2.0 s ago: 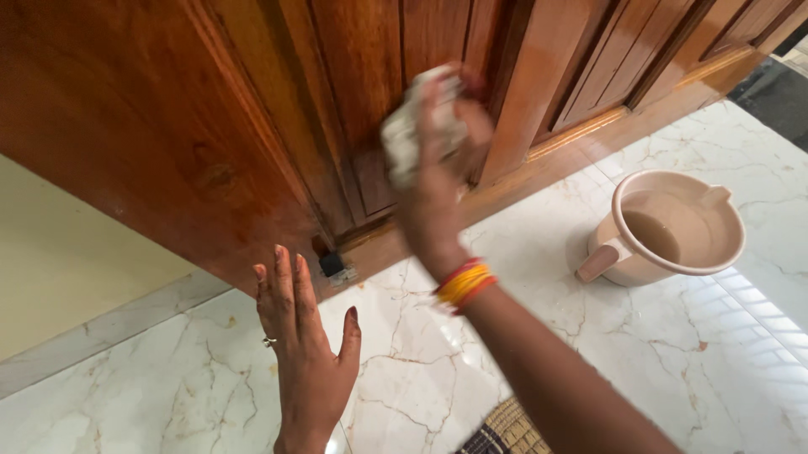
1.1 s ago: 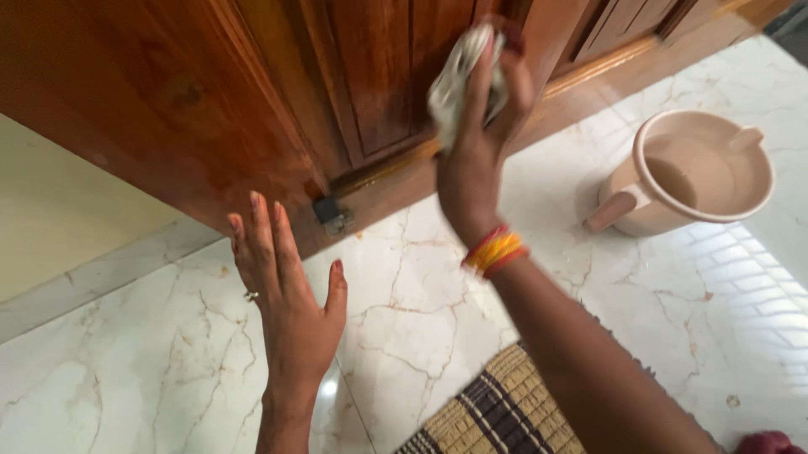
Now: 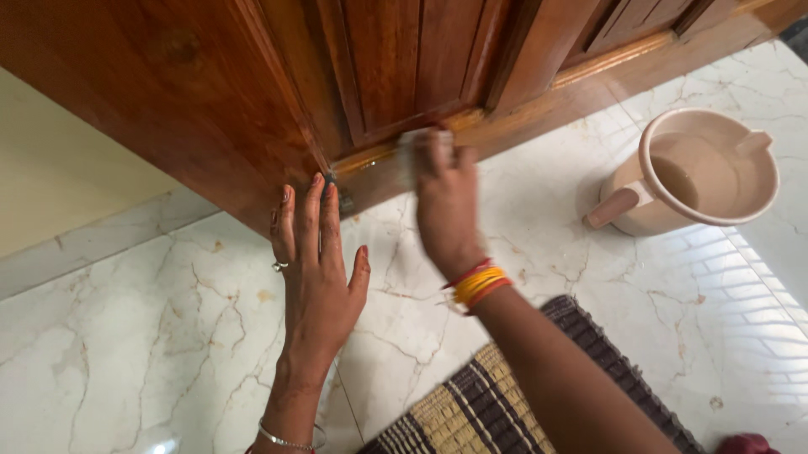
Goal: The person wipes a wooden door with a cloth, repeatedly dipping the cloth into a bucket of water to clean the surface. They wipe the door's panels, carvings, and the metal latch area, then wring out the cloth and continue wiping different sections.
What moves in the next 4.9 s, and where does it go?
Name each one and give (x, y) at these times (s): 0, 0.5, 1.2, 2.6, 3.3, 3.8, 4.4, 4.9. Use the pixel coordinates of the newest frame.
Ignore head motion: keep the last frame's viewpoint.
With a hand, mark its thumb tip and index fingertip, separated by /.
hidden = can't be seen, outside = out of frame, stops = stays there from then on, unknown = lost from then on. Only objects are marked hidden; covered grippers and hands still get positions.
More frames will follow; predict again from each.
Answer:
off-white cloth with maroon trim: (422, 151) (449, 141) (453, 138) (372, 174) (466, 144) (392, 170) (348, 172) (462, 136)
left hand: (363, 249)/(328, 186) (355, 249)/(314, 186) (355, 248)/(316, 186) (352, 254)/(313, 190) (354, 248)/(314, 187) (354, 250)/(315, 187) (348, 248)/(307, 183) (348, 245)/(305, 182)
right hand: (436, 183)/(415, 139) (474, 166)/(442, 130) (477, 170)/(447, 131) (384, 193)/(360, 155) (493, 174)/(473, 107) (422, 198)/(390, 145) (364, 207)/(339, 161) (501, 167)/(466, 110)

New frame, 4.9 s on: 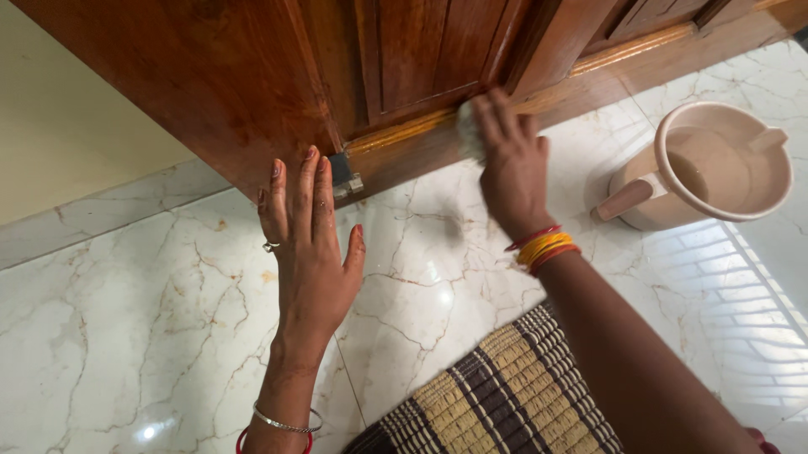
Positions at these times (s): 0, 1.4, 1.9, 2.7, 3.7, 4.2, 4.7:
off-white cloth with maroon trim: (476, 124) (433, 142) (391, 150) (383, 147) (411, 125) (364, 182) (331, 208)
left hand: (360, 227)/(321, 158) (356, 226)/(315, 157) (358, 230)/(318, 159) (358, 228)/(320, 158) (356, 219)/(309, 158) (326, 218)/(317, 170) (330, 221)/(314, 179)
right hand: (514, 157)/(482, 97) (459, 178)/(428, 127) (420, 173)/(383, 138) (400, 186)/(374, 138) (410, 132)/(435, 47) (381, 204)/(362, 129) (337, 277)/(308, 192)

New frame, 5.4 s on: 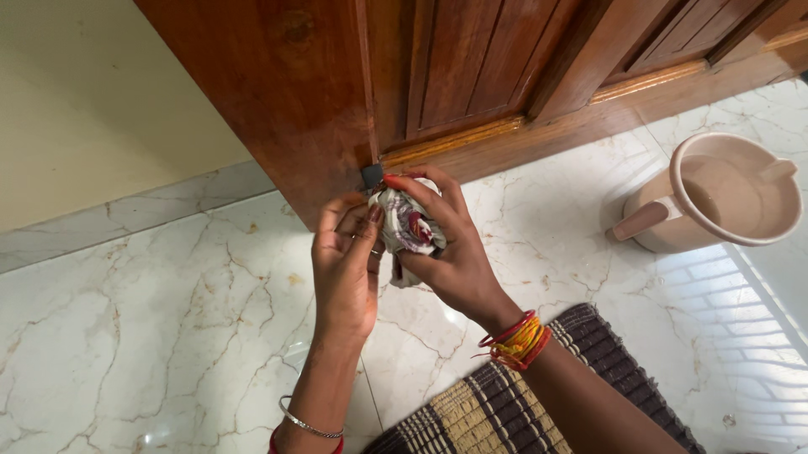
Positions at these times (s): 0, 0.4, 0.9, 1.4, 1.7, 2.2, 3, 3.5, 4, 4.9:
off-white cloth with maroon trim: (408, 227) (412, 222) (495, 130) (446, 140) (501, 105) (467, 163) (435, 46) (413, 149) (517, 133) (405, 156)
left hand: (373, 215)/(365, 198) (387, 221)/(389, 198) (387, 213)/(371, 164) (368, 210)/(349, 162) (375, 210)/(356, 159) (369, 211)/(350, 160) (365, 215)/(332, 155) (365, 216)/(337, 160) (374, 218)/(349, 163) (368, 224)/(342, 164)
right hand: (407, 256)/(390, 178) (390, 247)/(389, 183) (510, 119)/(533, 111) (450, 146)/(484, 116) (504, 112)/(529, 87) (470, 167)/(485, 155) (431, 85)/(437, 3) (424, 184)/(400, 144) (531, 153)/(513, 116) (419, 192)/(396, 172)

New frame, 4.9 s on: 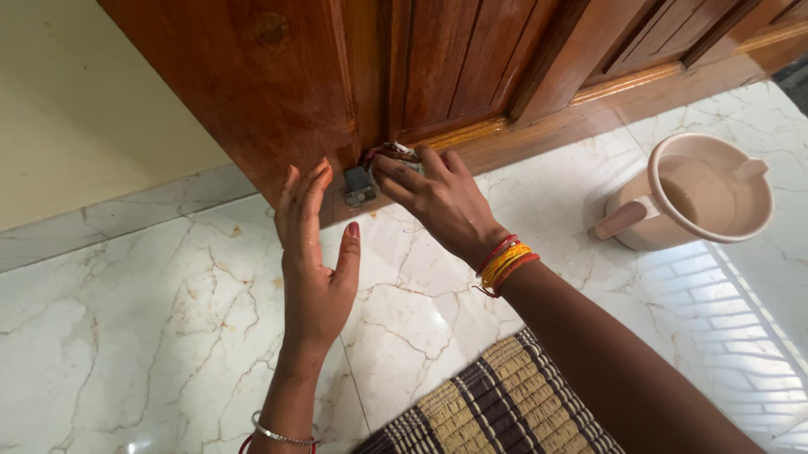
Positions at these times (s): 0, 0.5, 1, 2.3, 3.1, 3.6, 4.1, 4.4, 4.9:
off-white cloth with maroon trim: (391, 160) (396, 182) (456, 155) (691, 160) hidden hidden hidden hidden hidden
left hand: (355, 227)/(328, 168) (366, 223)/(345, 166) (367, 223)/(346, 165) (674, 182)/(607, 108) unknown
right hand: (406, 195)/(383, 176) (420, 210)/(386, 174) (462, 180)/(446, 146) (768, 188)/(681, 94) unknown

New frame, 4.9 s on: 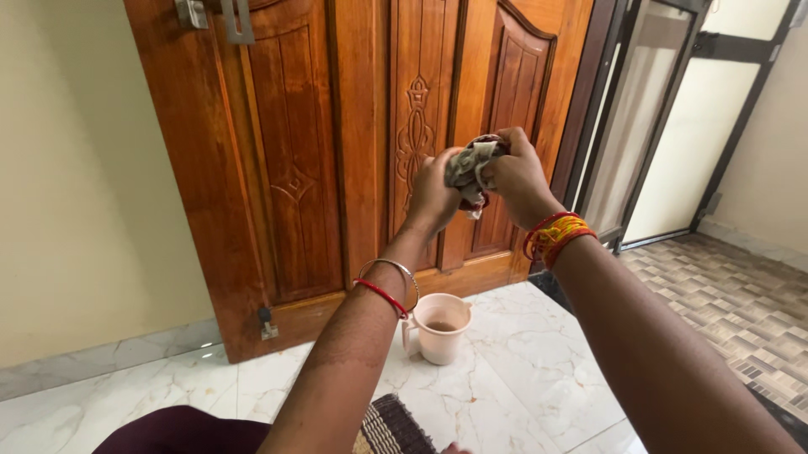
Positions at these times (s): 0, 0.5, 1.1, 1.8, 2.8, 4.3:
off-white cloth with maroon trim: (473, 172) (444, 202) (422, 255) (427, 295) (429, 310) (409, 312)
left hand: (467, 185)/(467, 157) (426, 200)/(426, 184) (413, 252)/(411, 248) (420, 292)/(425, 285) (416, 290)/(424, 286) (400, 295)/(411, 293)
right hand: (488, 166)/(487, 142) (450, 182)/(447, 177) (434, 240)/(428, 233) (453, 305)/(453, 301) (440, 314)/(431, 308) (417, 318)/(416, 318)

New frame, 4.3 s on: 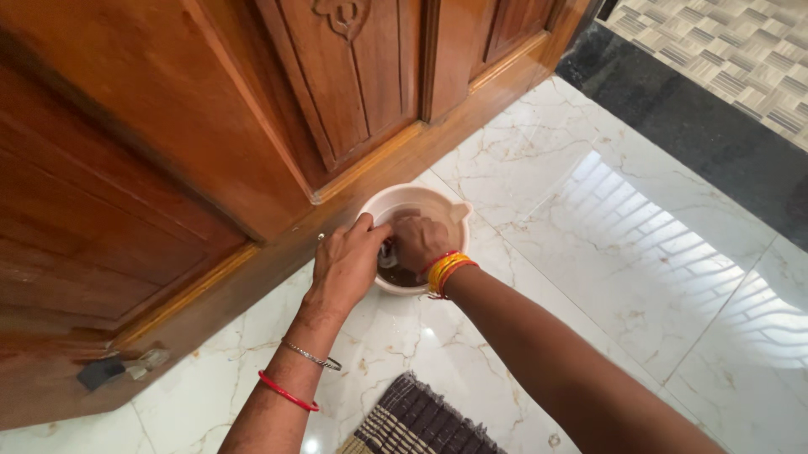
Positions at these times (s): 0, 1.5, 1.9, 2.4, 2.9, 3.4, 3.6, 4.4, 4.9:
off-white cloth with maroon trim: (389, 251) (406, 221) (403, 217) (408, 208) (384, 215) (401, 198) (406, 211) (406, 218) (405, 209)
left hand: (367, 246)/(388, 233) (404, 220)/(407, 199) (396, 215)/(400, 193) (397, 200)/(399, 176) (369, 185)/(361, 162) (374, 222)/(370, 195) (377, 237)/(373, 204) (407, 209)/(401, 182) (419, 192)/(409, 181)
right hand: (399, 242)/(396, 237) (400, 236)/(398, 221) (394, 231)/(393, 213) (402, 219)/(405, 219) (395, 260)/(375, 186) (413, 203)/(398, 150) (433, 254)/(412, 144) (412, 262)/(404, 155) (404, 220)/(399, 186)

